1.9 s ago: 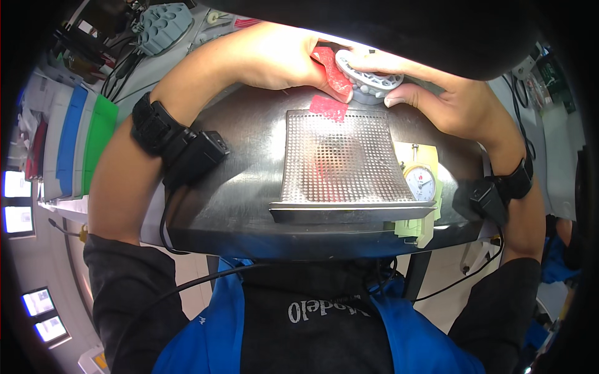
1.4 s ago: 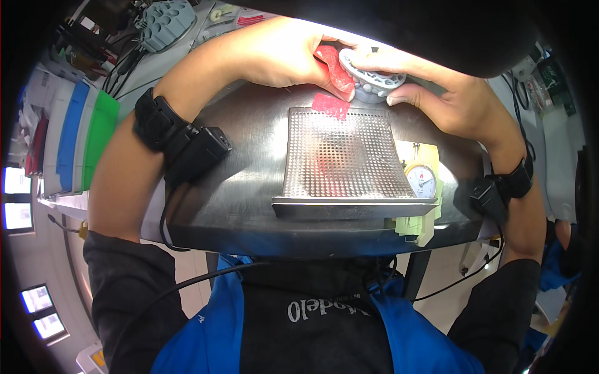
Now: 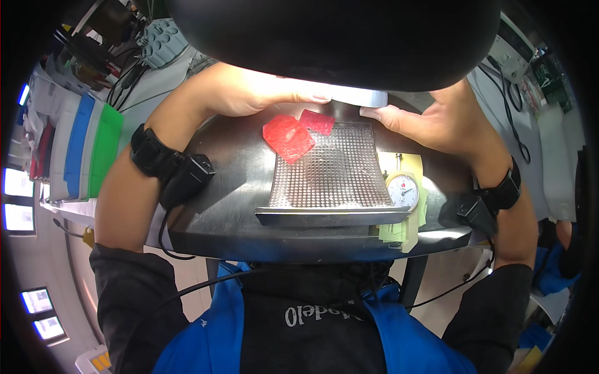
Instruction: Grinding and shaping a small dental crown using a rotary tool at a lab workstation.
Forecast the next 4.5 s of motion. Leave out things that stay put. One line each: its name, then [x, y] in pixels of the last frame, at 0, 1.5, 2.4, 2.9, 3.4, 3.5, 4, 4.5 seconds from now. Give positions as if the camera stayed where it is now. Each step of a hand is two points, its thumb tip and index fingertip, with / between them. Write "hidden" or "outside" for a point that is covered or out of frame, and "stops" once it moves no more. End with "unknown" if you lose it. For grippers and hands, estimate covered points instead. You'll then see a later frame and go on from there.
light gray dental arch model with honeycomb base: hidden [448, 303] [377, 311] [336, 244] [372, 125] [365, 128] [380, 146] [393, 172]
blue-gray dental arch model: [358, 97] [426, 344] [440, 279] [414, 252] [347, 213] [339, 215] [353, 252] [362, 184]
small tooth-colored dental crown: hidden hidden [457, 269] [455, 251] [422, 271] [405, 274] [414, 308] [416, 257]
left hand: [315, 101]/[325, 94] [370, 347]/[372, 364] [306, 331]/[128, 301] [287, 312]/[173, 69] [327, 329]/[200, 97] [334, 347]/[205, 127] outside/[236, 145] [363, 309]/[306, 168]
right hand: [383, 112]/[376, 68] [400, 306]/[476, 315] [412, 240]/[476, 182] [414, 213]/[477, 137] [396, 219]/[460, 166] [400, 213]/[462, 169] [434, 272]/[465, 203] [481, 296]/[488, 227]

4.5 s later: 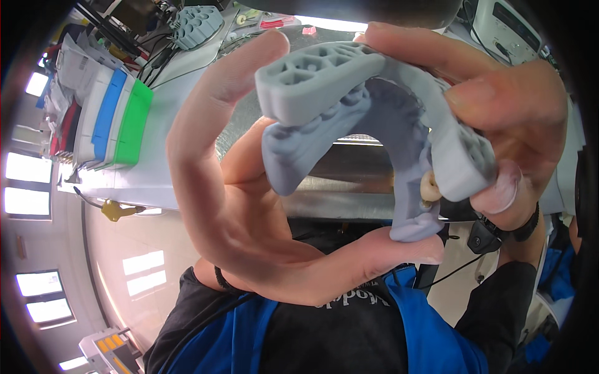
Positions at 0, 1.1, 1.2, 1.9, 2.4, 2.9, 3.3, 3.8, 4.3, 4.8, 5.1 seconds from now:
light gray dental arch model with honeycomb base: [388, 70] [398, 84] [393, 83] [396, 107] [388, 107] [392, 112] [419, 110] [414, 59] [371, 56] [97, 67] hidden
blue-gray dental arch model: [374, 117] [374, 125] [371, 125] [382, 151] [386, 147] [349, 137] [348, 127] [286, 49] [305, 48] [323, 48] [323, 48]
small tooth-colored dental crown: [430, 187] [439, 189] [435, 189] [448, 212] [451, 194] [375, 224] [369, 227] hidden hidden hidden hidden
left hand: [380, 260]/[326, 96] [428, 278]/[217, 55] [431, 261]/[214, 63] [362, 190]/[312, 83] [394, 261]/[302, 50] [307, 138]/[233, 38] [305, 145]/[216, 51] [263, 39]/[270, 36] [330, 62]/[337, 48] [101, 91]/[97, 80] [88, 122]/[87, 120]
right hand: [498, 209]/[468, 91] [468, 212]/[439, 94] [452, 207]/[427, 90] [406, 157]/[412, 93] [399, 174]/[386, 89] [417, 199]/[417, 119] [441, 207]/[442, 121] [423, 48]/[411, 51] [409, 51]/[378, 54] [418, 4]/outside [410, 5]/outside

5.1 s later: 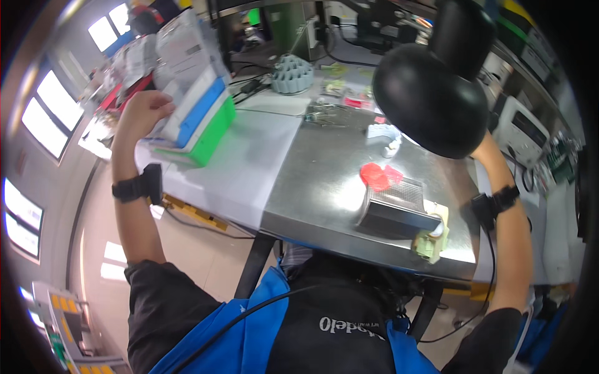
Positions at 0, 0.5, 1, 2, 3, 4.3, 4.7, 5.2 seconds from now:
small tooth-colored dental crown: hidden hidden hidden [424, 185] [423, 203] stops
left hand: [172, 105]/[169, 102] [386, 154]/[377, 143] [403, 165]/[413, 145] [418, 192]/[425, 180] [416, 214]/[418, 203] stops
right hand: [452, 115]/[452, 96] [448, 157]/[453, 136] [426, 180]/[423, 178] [439, 208]/[453, 180] [437, 227]/[448, 189] [437, 226]/[450, 190] [438, 226]/[449, 188] [435, 229]/[451, 193]

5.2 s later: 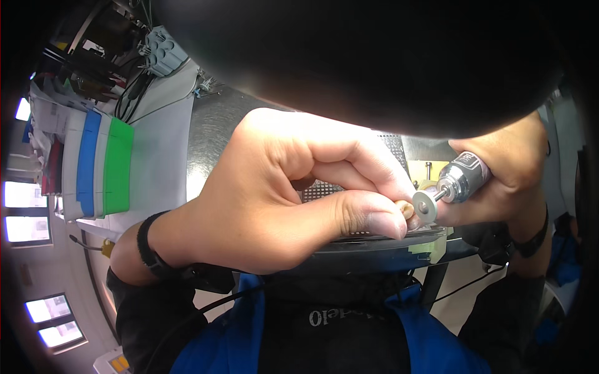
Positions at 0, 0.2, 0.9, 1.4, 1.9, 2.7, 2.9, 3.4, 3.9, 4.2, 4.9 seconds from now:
small tooth-colored dental crown: [404, 209] [403, 206] [418, 196] [413, 202] [408, 205] [404, 202] [411, 196] [414, 204] [412, 207] [409, 204] [406, 200]
rotary handpiece with grinding disc: [461, 179] [460, 183] [488, 173] [471, 176] [461, 183] [458, 183] [472, 176] [473, 179] [471, 181] [467, 185] [466, 179]
left hand: [396, 235]/[395, 201] [400, 234]/[393, 201] [394, 214]/[413, 181] [402, 215]/[411, 188] [405, 215]/[407, 195] [403, 215]/[402, 197] [405, 217]/[408, 186] [404, 220]/[409, 188] [407, 230]/[407, 194] [409, 230]/[408, 189] [410, 216]/[398, 181]
right hand: [433, 208]/[453, 144] [435, 206]/[455, 145] [451, 200]/[452, 142] [444, 188]/[454, 128] [428, 200]/[465, 141] [431, 194]/[460, 146] [431, 196]/[462, 136] [424, 205]/[471, 129] [422, 203]/[467, 137] [424, 200]/[469, 138] [428, 198]/[467, 133]

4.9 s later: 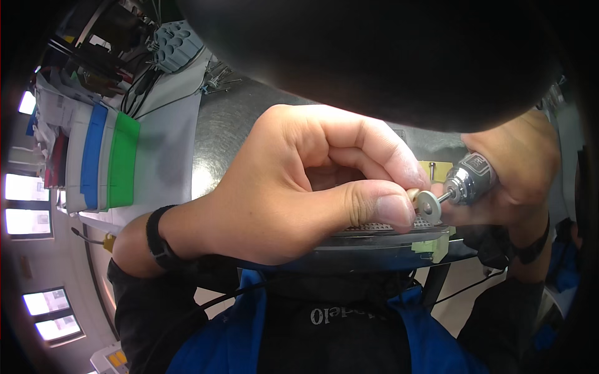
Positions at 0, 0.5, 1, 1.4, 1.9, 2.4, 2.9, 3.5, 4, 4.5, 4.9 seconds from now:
light gray dental arch model with honeycomb base: hidden hidden hidden hidden hidden hidden hidden hidden hidden [349, 54] [365, 66]
rotary handpiece with grinding disc: [470, 180] [486, 178] [482, 167] hidden hidden hidden hidden hidden hidden hidden hidden
left hand: [416, 212]/[404, 178] [415, 197]/[422, 189] [416, 186]/[422, 179] [291, 74]/[291, 68] [355, 81]/[361, 77] [358, 86]/[367, 82] [290, 57]/[307, 55] [88, 171]/[81, 145] [43, 151]/[39, 127] [330, 36]/[336, 5] [352, 89]/[353, 54]
right hand: [432, 198]/[471, 134] [436, 203]/[478, 137] [441, 191]/[476, 137] [434, 135]/[444, 84] [468, 70]/[463, 55] [443, 53]/[436, 34] [430, 55]/[421, 27] [434, 66]/[425, 27] [440, 62]/[432, 47] [391, 73]/[383, 41] [418, 74]/[417, 48]

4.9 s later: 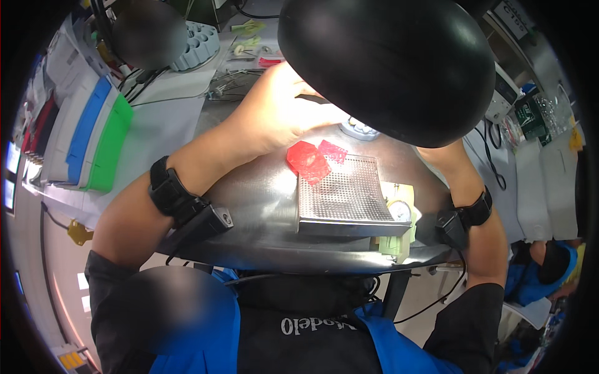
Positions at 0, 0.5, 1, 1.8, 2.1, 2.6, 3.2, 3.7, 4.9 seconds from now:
light gray dental arch model with honeycomb base: [355, 104] [363, 116] [367, 116] [455, 225] [453, 225] [429, 274] [427, 296] [423, 277] [401, 285]
blue-gray dental arch model: [360, 129] [361, 134] [373, 129] [429, 240] [420, 280] [392, 304] [373, 317] [372, 298] [446, 217]
left hand: [344, 120]/[349, 94] [339, 135]/[339, 118] [348, 132]/[350, 123] [370, 282]/[415, 162] [378, 299]/[427, 232] [362, 305]/[420, 212] [319, 286]/[328, 205] [325, 283]/[342, 198] [373, 277]/[423, 194]
right hand: [394, 115]/[398, 96] [398, 146]/[391, 132] [391, 149]/[386, 126] [422, 262]/[473, 243] [411, 245]/[457, 194] [408, 218]/[431, 176] [432, 177]/[493, 145] [416, 201]/[471, 138] [414, 226]/[474, 136]

